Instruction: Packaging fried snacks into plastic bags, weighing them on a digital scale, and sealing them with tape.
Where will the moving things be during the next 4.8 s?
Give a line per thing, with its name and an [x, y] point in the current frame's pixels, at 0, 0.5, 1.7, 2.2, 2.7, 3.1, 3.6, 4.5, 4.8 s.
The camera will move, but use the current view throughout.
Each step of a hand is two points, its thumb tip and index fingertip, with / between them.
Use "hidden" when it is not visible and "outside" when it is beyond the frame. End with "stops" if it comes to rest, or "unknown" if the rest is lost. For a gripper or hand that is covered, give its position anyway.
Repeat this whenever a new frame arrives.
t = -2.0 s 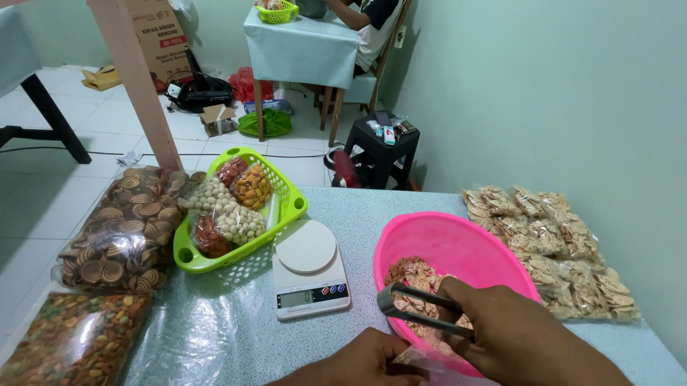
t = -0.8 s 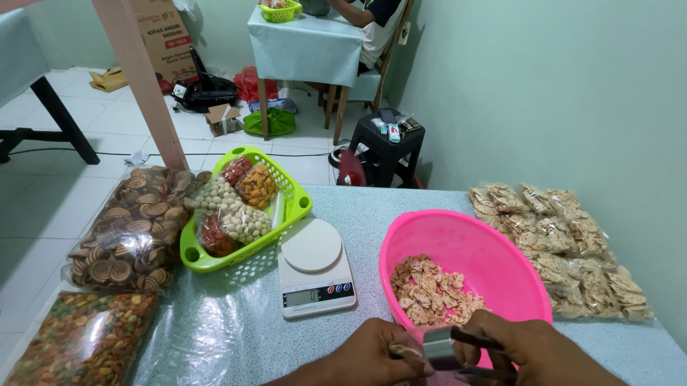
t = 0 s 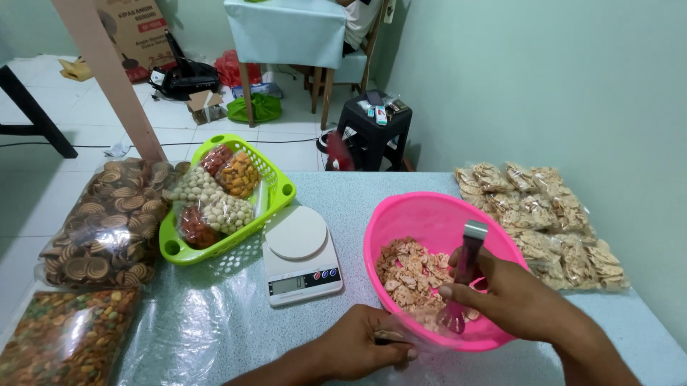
metal tongs: [464, 277] [479, 228] [562, 233] [549, 296] [547, 247] [445, 272] [545, 243] [554, 289] [504, 218]
left hand: [417, 354]/[420, 354] [419, 358]/[417, 360] [414, 358]/[423, 352] [413, 356]/[420, 351] [412, 361]/[416, 349] stops
right hand: [448, 285]/[454, 279] [459, 239]/[462, 234] [535, 256]/[544, 221] [497, 339]/[485, 283] [513, 277]/[522, 236] [431, 298]/[421, 273] [510, 264]/[514, 236] [515, 329]/[510, 270] [478, 236]/[479, 216]

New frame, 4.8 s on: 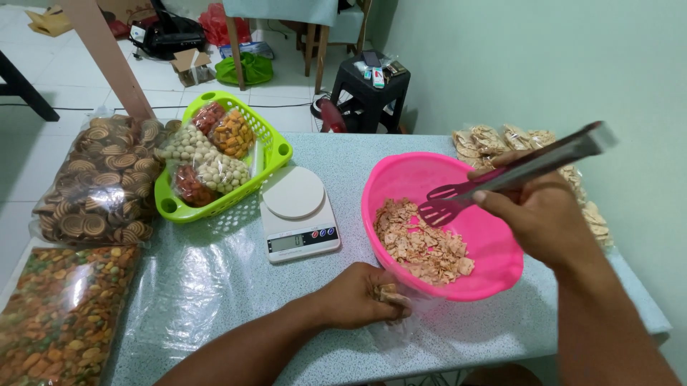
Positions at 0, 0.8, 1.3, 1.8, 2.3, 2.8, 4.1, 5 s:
metal tongs: [505, 177] [440, 182] [559, 184] [539, 213] [531, 221] [475, 202] [529, 206] [440, 214]
right hand: [478, 195]/[479, 176] [422, 196]/[429, 184] [545, 204]/[549, 165] [508, 254]/[508, 208] [491, 265]/[486, 218] [452, 221]/[450, 202] [489, 246]/[481, 210] [421, 242]/[417, 225]

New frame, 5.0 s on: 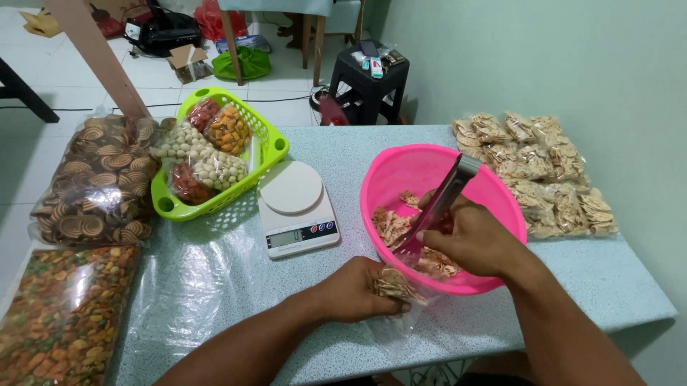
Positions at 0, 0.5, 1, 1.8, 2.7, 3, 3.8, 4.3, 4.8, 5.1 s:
metal tongs: [438, 206] [553, 191] [520, 196] [431, 183] [535, 198] [554, 191] [466, 247] [517, 229] [464, 228] [481, 224]
small clear plastic snack bag: [401, 289] [401, 289] [399, 289] [401, 289] [403, 292] [401, 290] [406, 304] [417, 290] [419, 293] [430, 301]
left hand: [403, 312]/[412, 296] [404, 312]/[412, 295] [403, 311]/[411, 298] [405, 315]/[408, 305] [401, 317]/[410, 304] [401, 317]/[406, 305] [402, 337]/[416, 316] [409, 325]/[421, 314] stops
right hand: [419, 235]/[415, 218] [535, 212]/[545, 169] [482, 238]/[480, 189] [414, 200]/[420, 202] [498, 231]/[502, 189] [529, 215]/[532, 174] [440, 284]/[446, 270] [472, 265]/[497, 249] [458, 276]/[461, 253] [469, 264]/[478, 254]

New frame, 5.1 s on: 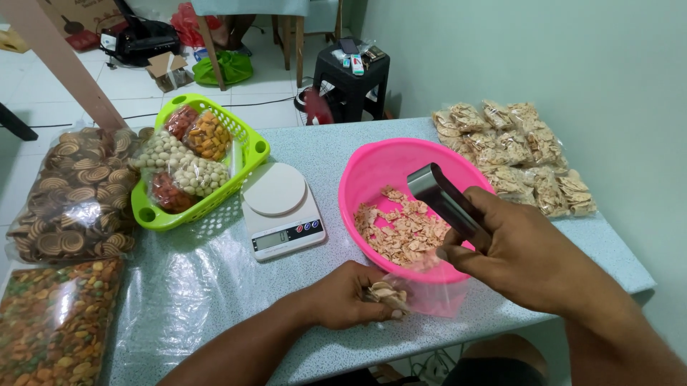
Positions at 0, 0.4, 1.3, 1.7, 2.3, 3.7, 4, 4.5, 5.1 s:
metal tongs: [456, 211] [546, 181] [446, 208] [491, 190] [562, 178] [573, 174] [527, 167] [521, 178] [430, 196]
small clear plastic snack bag: [413, 289] [401, 286] [401, 281] stops
left hand: [397, 319]/[404, 308] [397, 317]/[406, 305] [396, 311]/[403, 299] [397, 308]/[402, 298] [394, 307]/[401, 296] [395, 313]/[407, 295] [393, 314]/[406, 293] [394, 312]/[405, 295] [396, 313]/[403, 301]
right hand: [448, 250]/[456, 240] [499, 192]/[499, 188] [424, 234]/[437, 234] [458, 207]/[458, 216] [547, 181]/[557, 157] [533, 194]/[547, 160] [483, 202]/[489, 177] [479, 217]/[485, 177] [406, 216]/[416, 219]

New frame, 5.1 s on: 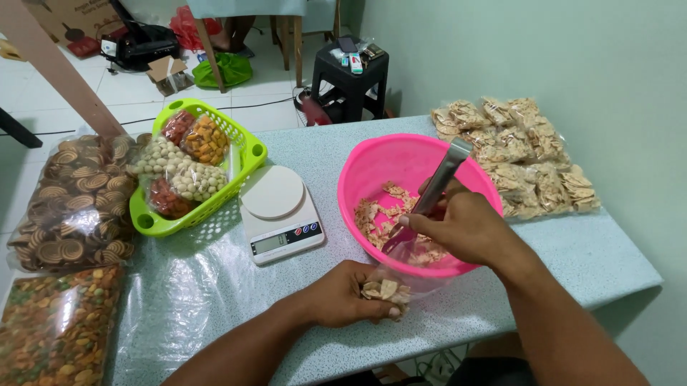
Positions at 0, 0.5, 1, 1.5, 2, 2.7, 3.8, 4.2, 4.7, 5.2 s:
metal tongs: [429, 196] [490, 172] [558, 162] [548, 171] [436, 195] [565, 156] [418, 199] [513, 167] [546, 169] [442, 192]
right hand: [406, 216]/[416, 219] [458, 191]/[466, 184] [528, 176]/[543, 143] [512, 201]/[521, 160] [410, 212]/[425, 212] [529, 168]/[548, 142] [394, 227]/[407, 222] [478, 187]/[487, 172] [512, 199]/[520, 160] [412, 209]/[420, 208]

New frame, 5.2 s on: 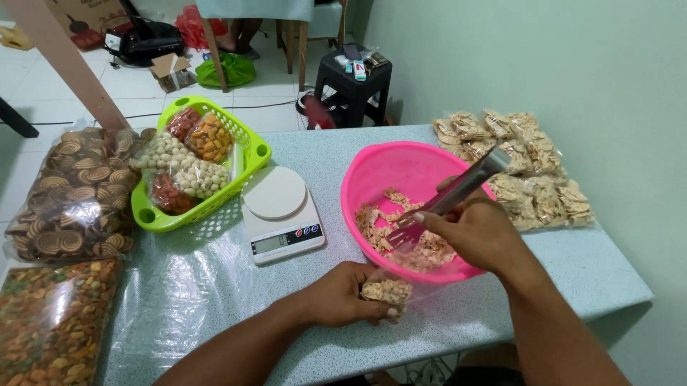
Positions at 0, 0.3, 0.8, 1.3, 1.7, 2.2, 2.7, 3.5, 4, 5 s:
metal tongs: [445, 200] [431, 208] [556, 176] [538, 179] [452, 185] [426, 195] [551, 165] [534, 178] [488, 232] [553, 287]
small clear plastic snack bag: [396, 284] [397, 284] [398, 283] [398, 284] [398, 284] [395, 284] [398, 282] [397, 281] [392, 282] [338, 234]
left hand: [394, 316]/[406, 296] [395, 317]/[404, 301] [394, 317]/[411, 293] [395, 319]/[407, 300] [395, 319]/[404, 299] [394, 316]/[404, 297] [394, 314]/[403, 298] [395, 316]/[401, 301] [393, 307]/[401, 301] [351, 254]/[357, 245]
right hand: [416, 215]/[423, 216] [404, 235]/[410, 233] [524, 193]/[539, 164] [505, 201]/[516, 164] [423, 200]/[427, 196] [407, 221]/[405, 215] [527, 171]/[534, 156] [512, 194]/[515, 168] [461, 239]/[500, 197] [585, 285]/[558, 271]

